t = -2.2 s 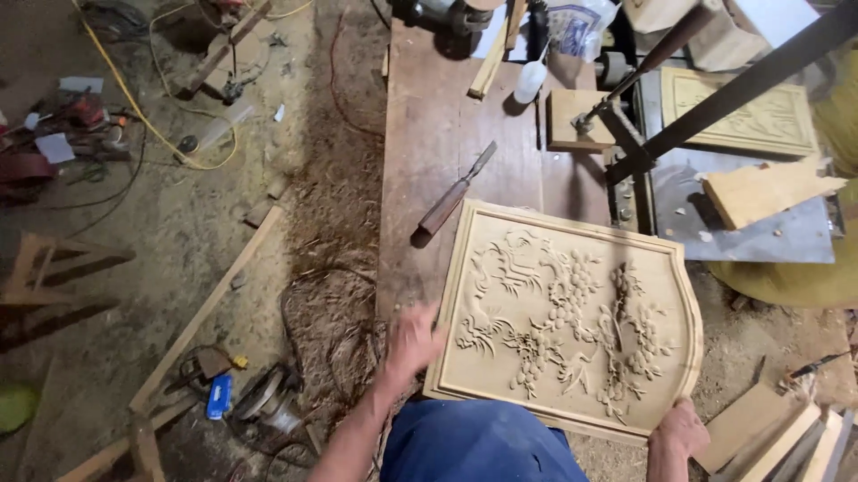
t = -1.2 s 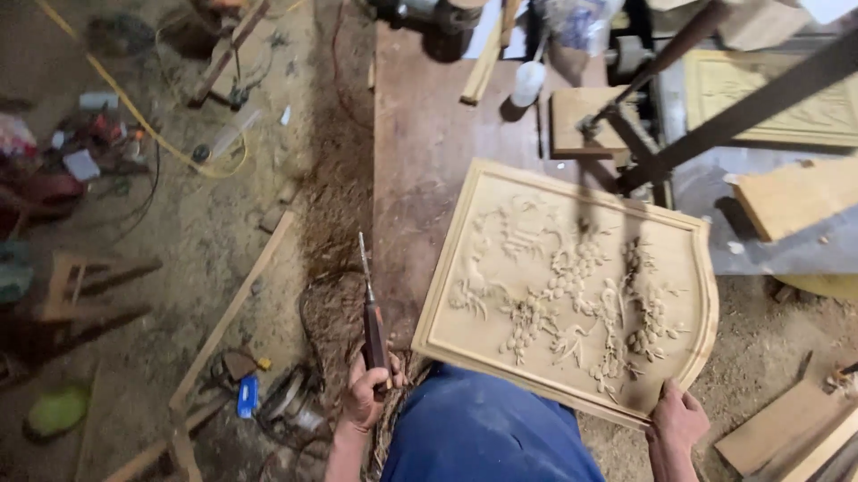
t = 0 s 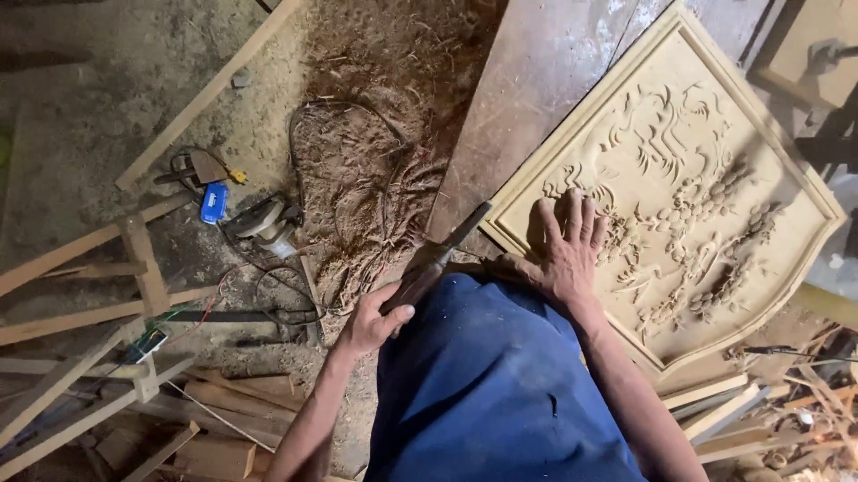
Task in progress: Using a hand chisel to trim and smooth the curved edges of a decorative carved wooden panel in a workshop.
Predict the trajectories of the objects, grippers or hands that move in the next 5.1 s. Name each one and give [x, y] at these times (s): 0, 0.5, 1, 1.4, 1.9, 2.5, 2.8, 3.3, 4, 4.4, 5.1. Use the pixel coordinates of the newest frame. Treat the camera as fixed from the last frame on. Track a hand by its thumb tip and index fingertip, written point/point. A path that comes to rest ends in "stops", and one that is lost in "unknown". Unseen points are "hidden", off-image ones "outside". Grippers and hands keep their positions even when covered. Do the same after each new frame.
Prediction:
large carved wooden panel: [668, 201] [670, 194] [667, 187] [665, 178] stops
chisel with dark wooden handle: [436, 261] [463, 229] [466, 225] [469, 217] [460, 226] [466, 219] [493, 191] [501, 184] [470, 209] [474, 212] [513, 163]
left hand: [419, 303]/[424, 286] [431, 283]/[434, 252] [431, 274]/[437, 248] [435, 267]/[440, 242] [419, 278]/[427, 253] [428, 270]/[435, 245] [463, 244]/[467, 216] [464, 233]/[472, 208] [440, 262]/[442, 234] [450, 267]/[450, 238] [487, 218]/[487, 185]
right hand: [505, 262]/[541, 202] [534, 220]/[547, 200] [529, 204]/[543, 191] [529, 192]/[544, 185] [460, 220]/[455, 218] [471, 216]/[476, 214] [487, 191]/[489, 190] [469, 191]/[485, 196] [470, 211]/[480, 211] [486, 210]/[489, 211] [513, 162]/[501, 143]

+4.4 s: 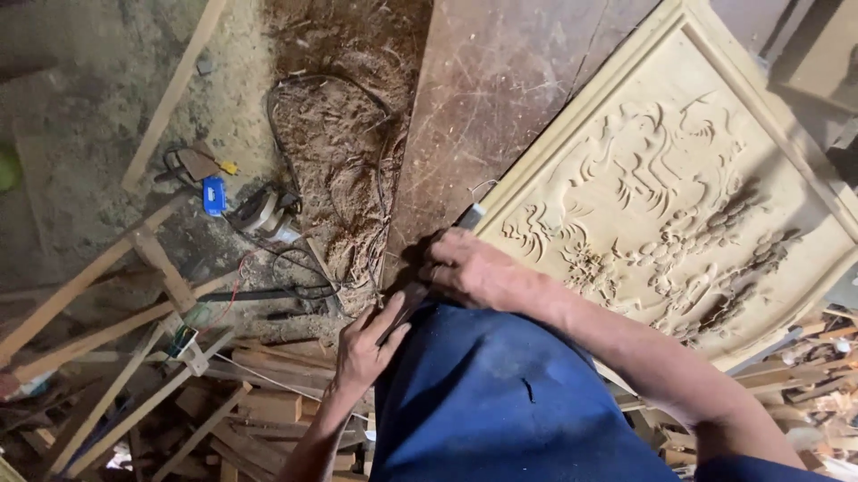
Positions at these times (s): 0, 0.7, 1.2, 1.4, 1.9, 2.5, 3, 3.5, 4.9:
chisel with dark wooden handle: [424, 277] [453, 240] [442, 251] [415, 280] [414, 277] [429, 268] [430, 273] [450, 243] [497, 191]
left hand: [409, 323]/[406, 296] [436, 286]/[432, 253] [411, 292]/[426, 262] [380, 316]/[399, 285] [374, 313]/[388, 285] [389, 306]/[407, 277] [389, 310]/[405, 280] [418, 284]/[431, 247] [465, 224]/[475, 199]
right hand: [431, 284]/[437, 279] [443, 255]/[429, 233] [447, 270]/[451, 250] [424, 296]/[427, 283] [415, 293]/[419, 279] [410, 277]/[427, 271] [407, 278]/[406, 267] [439, 254]/[437, 235] [479, 160]/[508, 171]

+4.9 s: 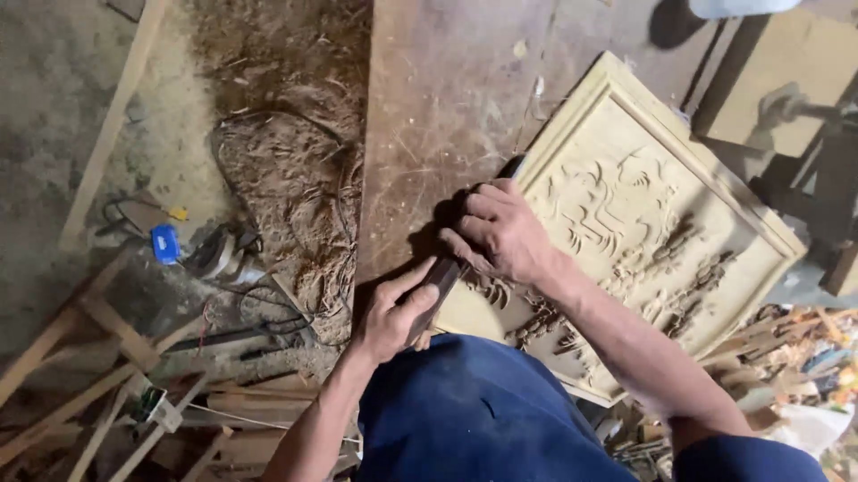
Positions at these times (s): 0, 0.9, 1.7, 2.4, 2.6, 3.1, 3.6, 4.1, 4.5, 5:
chisel with dark wooden handle: [460, 252] [452, 270] [447, 262] [468, 245] [473, 240] [491, 216] [493, 216] [502, 202] [527, 172] [492, 217]
left hand: [432, 289]/[440, 258] [425, 312]/[436, 282] [415, 317]/[421, 275] [430, 297]/[443, 265] [437, 292]/[448, 258] [458, 269]/[470, 240] [471, 269]/[477, 235] [472, 249]/[485, 222] [499, 220]/[503, 191] [457, 260]/[461, 231]
right hand: [439, 234]/[468, 239] [439, 262]/[458, 264] [589, 133]/[611, 105] [480, 251]/[475, 226] [483, 249]/[480, 222] [494, 228]/[487, 201] [500, 223]/[491, 196] [500, 218]/[495, 187] [496, 222]/[515, 178] [499, 229]/[499, 195]

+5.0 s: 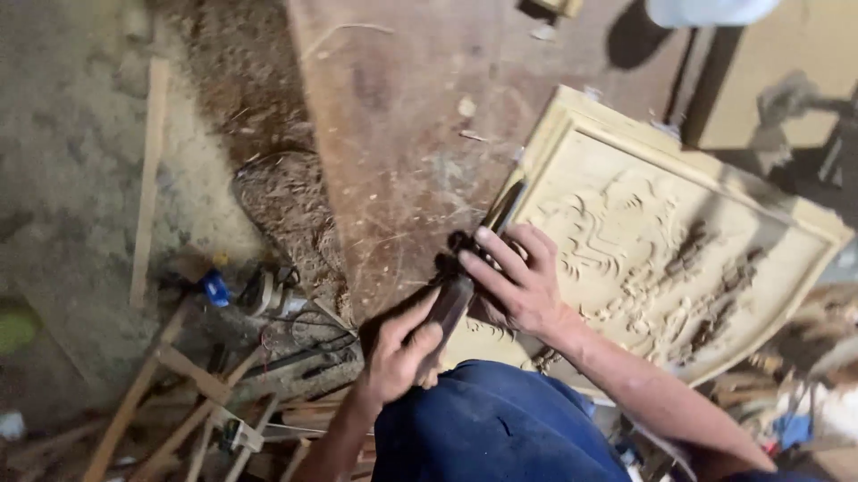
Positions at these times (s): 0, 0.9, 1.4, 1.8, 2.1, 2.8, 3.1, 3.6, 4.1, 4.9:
large carved wooden panel: [617, 265] [618, 298] [503, 333] [480, 340] [471, 334] [469, 328] [454, 343] [459, 330] [449, 343] [460, 331]
chisel with dark wooden handle: [468, 270] [367, 344] [302, 418] [346, 415] [334, 406] [321, 385] [325, 417] [320, 397] [330, 406] [315, 405]
left hand: [436, 325]/[442, 286] [388, 408]/[383, 362] [320, 465]/[317, 421] [355, 457]/[339, 419] [340, 459]/[335, 412] [331, 433]/[317, 395] [328, 472]/[325, 426] [332, 446]/[320, 403] [334, 461]/[329, 412] [316, 459]/[319, 406]
right hand: [472, 288]/[465, 256] [496, 155]/[525, 136] [302, 289]/[304, 275] [315, 275]/[331, 257] [317, 271]/[339, 256] [324, 270]/[345, 258] [302, 288]/[327, 275] [312, 272]/[335, 261] [300, 291]/[324, 278] [314, 274]/[336, 254]

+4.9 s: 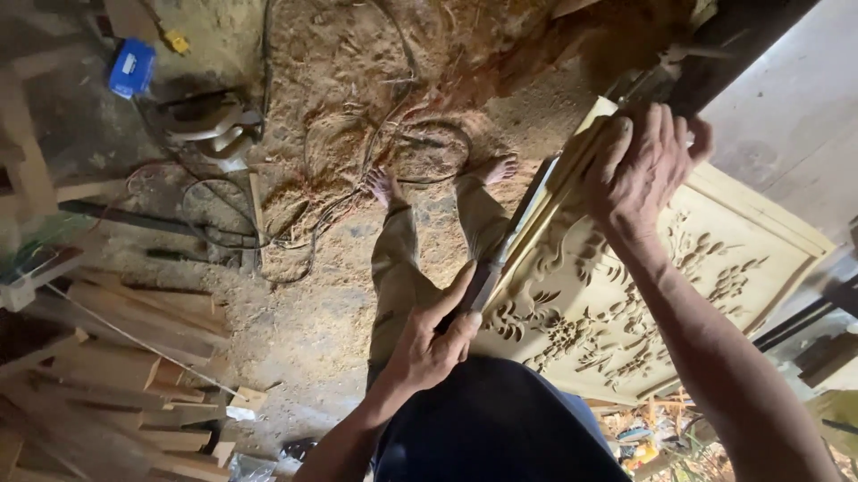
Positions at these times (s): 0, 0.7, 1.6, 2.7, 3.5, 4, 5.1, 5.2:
large carved wooden panel: [641, 270] [638, 271] [636, 272] [621, 274] stops
chisel with dark wooden handle: [496, 258] [520, 215] [504, 238] [414, 382] [411, 384] [411, 388] [431, 394] [407, 395]
left hand: [472, 319]/[475, 265] [495, 280]/[497, 225] [473, 297]/[478, 246] [391, 433]/[392, 392] [388, 435]/[392, 393] [391, 439]/[395, 393] [406, 436]/[408, 396] [387, 447]/[384, 398]
right hand: [629, 122]/[621, 122] [612, 125]/[616, 135] [624, 118]/[622, 124] [635, 118]/[634, 123] [626, 121]/[628, 103] [640, 122]/[639, 103] [644, 122]/[640, 113] [636, 121]/[646, 98]

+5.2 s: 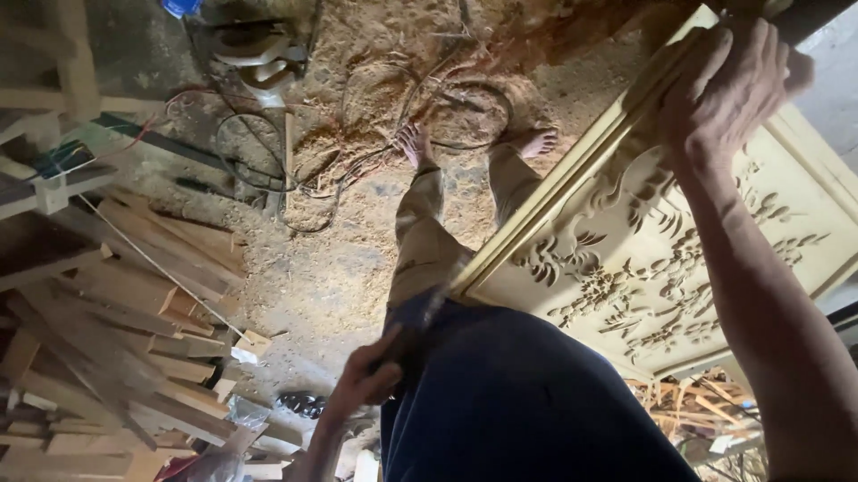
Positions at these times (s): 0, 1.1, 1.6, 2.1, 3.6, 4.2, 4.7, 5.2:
large carved wooden panel: [678, 222] [661, 260] [656, 261] [661, 278] [607, 280] [677, 297] [686, 246] [695, 240]
chisel with dark wooden handle: [422, 327] [332, 302] [333, 354] [362, 368] [505, 319] [548, 287] [538, 238] [613, 156]
left hand: [397, 371]/[399, 326] [324, 352]/[316, 310] [342, 402]/[319, 364] [365, 409]/[348, 372] [488, 350]/[489, 337] [541, 324]/[533, 281] [529, 300]/[514, 249] [566, 216]/[579, 166]
right hand: [728, 39]/[737, 26] [454, 253]/[467, 241] [472, 184]/[470, 200] [564, 335]/[551, 317] [633, 263]/[673, 252] [701, 272]/[736, 278] [695, 219]/[734, 230] [703, 114]/[771, 89]

